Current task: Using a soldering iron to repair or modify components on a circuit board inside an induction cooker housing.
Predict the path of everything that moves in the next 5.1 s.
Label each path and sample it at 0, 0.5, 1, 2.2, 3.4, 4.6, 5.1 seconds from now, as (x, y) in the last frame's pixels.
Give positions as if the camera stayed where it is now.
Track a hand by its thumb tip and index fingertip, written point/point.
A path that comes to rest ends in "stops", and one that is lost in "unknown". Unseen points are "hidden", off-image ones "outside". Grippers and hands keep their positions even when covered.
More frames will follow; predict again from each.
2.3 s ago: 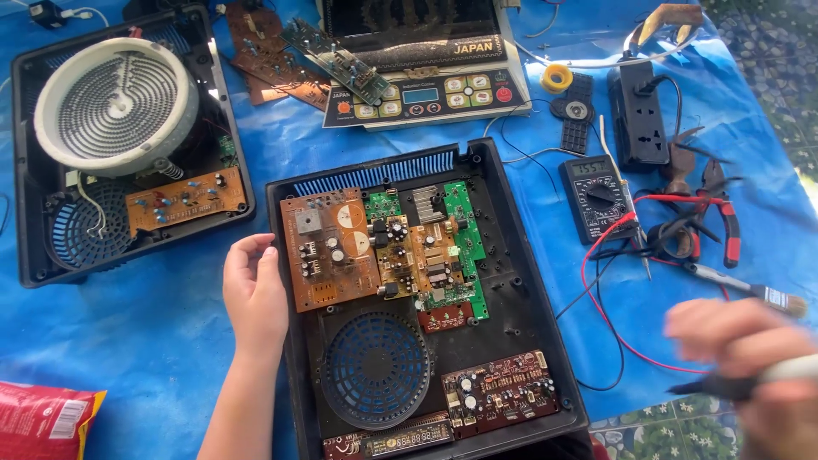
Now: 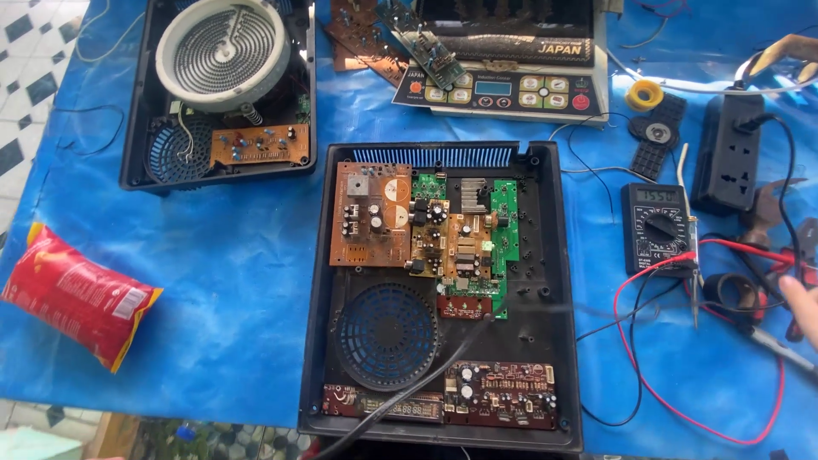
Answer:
white and grey soldering iron: hidden (512, 414) outside hidden (574, 148) (618, 182) (610, 182)
right hand: (780, 280)/(791, 343) (542, 459)/(534, 366) outside (765, 77)/(754, 81) (539, 135)/(530, 125) (565, 158)/(562, 180) (556, 158)/(562, 184)

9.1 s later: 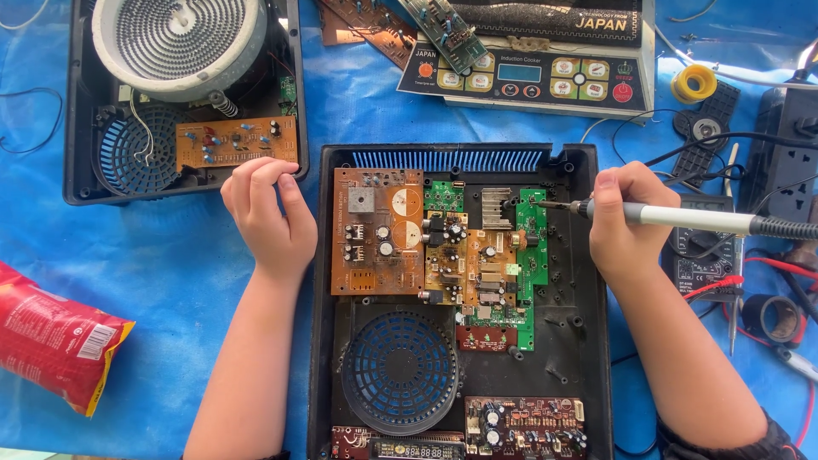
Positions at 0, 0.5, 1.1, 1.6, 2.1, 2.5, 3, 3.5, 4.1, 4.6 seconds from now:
white and grey soldering iron: (666, 216) (680, 214) (678, 212) (682, 219) (673, 217) (677, 214) (673, 205) (680, 209) (696, 206) (694, 203)
left hand: (282, 177)/(296, 170) (282, 176)/(296, 171) (282, 176)/(296, 171) (282, 175)/(297, 171) (283, 176)/(298, 171) (282, 198)/(301, 184) (537, 416)/(547, 333) (532, 404)/(534, 333) (530, 400)/(535, 332) (527, 400)/(535, 319)
right hand: (605, 177)/(595, 197) (613, 185)/(607, 209) (609, 185)/(604, 209) (613, 191)/(606, 215) (603, 192)/(605, 216) (606, 188)/(605, 214) (605, 181)/(595, 211) (614, 183)/(612, 212) (630, 181)/(621, 212) (627, 183)/(615, 208)

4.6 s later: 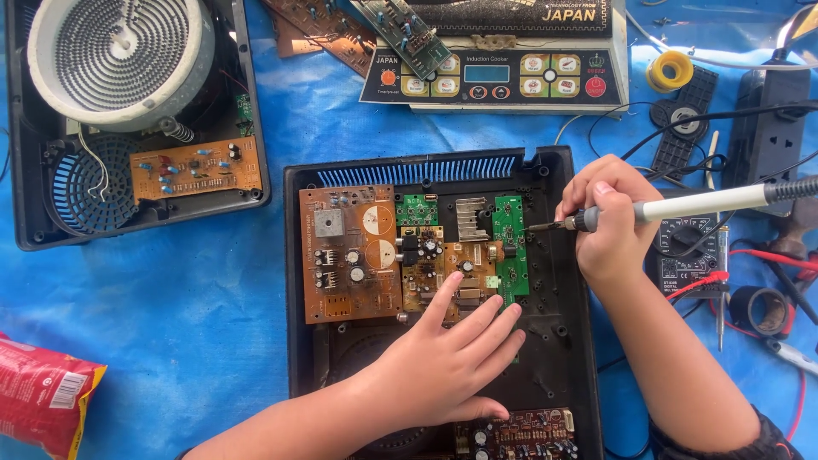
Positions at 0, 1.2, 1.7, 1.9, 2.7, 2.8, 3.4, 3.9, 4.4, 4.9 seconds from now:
white and grey soldering iron: (668, 208) (665, 206) (663, 212) (651, 211) (651, 228) (650, 229) (647, 229) (651, 226) (639, 208) (633, 206)
right hand: (599, 190)/(589, 215) (597, 189)/(580, 220) (594, 201)/(574, 228) (583, 201)/(563, 229) (575, 217)/(571, 241) (573, 218)/(572, 241) (572, 218)/(570, 241) (577, 215)/(567, 239) (567, 210)/(571, 239) (561, 210)/(566, 240)

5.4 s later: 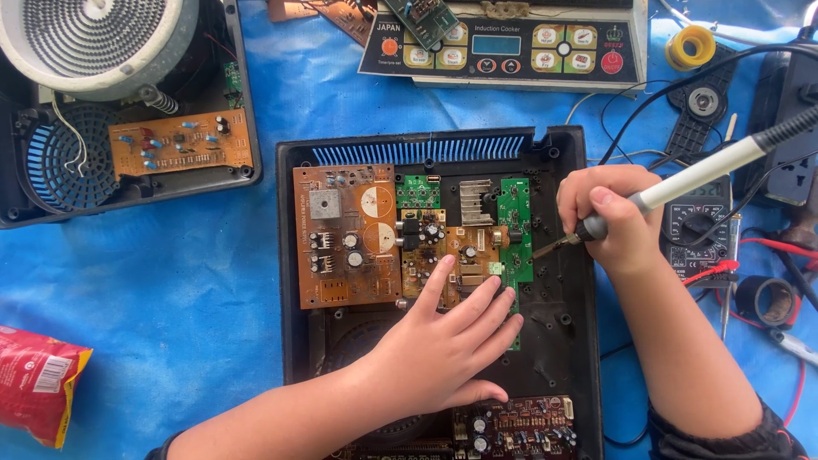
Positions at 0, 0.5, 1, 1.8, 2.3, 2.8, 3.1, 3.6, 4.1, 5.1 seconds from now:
white and grey soldering iron: (663, 192) (654, 234) (650, 233) (652, 221) (644, 219) (642, 212) (640, 213) (638, 212) (633, 214) (616, 216)
right hand: (590, 195)/(587, 224) (574, 229)/(579, 253) (571, 227)/(573, 252) (575, 221)/(574, 246) (575, 220)/(562, 250) (577, 214)/(560, 249) (583, 210)/(557, 250) (581, 209)/(564, 245) (571, 222)/(556, 254) (542, 248)/(551, 263)

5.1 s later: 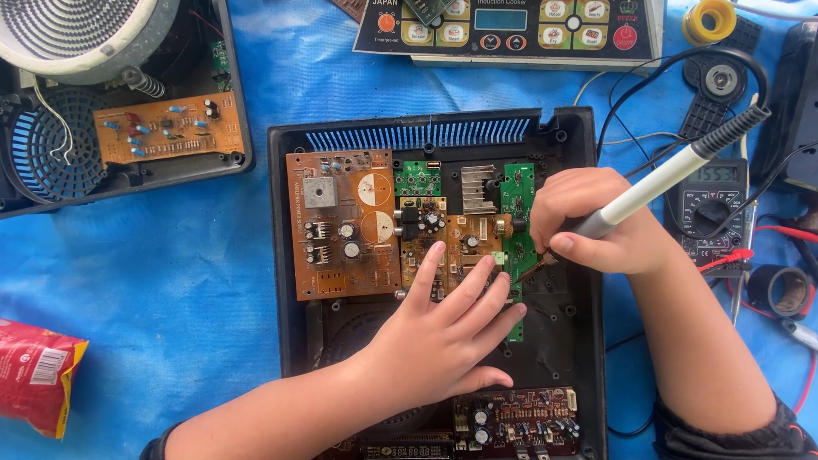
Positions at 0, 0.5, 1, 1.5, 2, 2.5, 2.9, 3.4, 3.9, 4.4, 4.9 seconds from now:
white and grey soldering iron: (628, 203) (628, 196) (633, 189) (641, 184) (628, 190) (620, 194) (620, 188) (632, 183) stops
right hand: (548, 237)/(556, 253) (558, 214)/(561, 237) (563, 196)/(561, 226) (565, 182)/(567, 220) (556, 200)/(561, 231) (543, 226)/(555, 241) (547, 203)/(559, 231) (558, 193)/(562, 223) stops

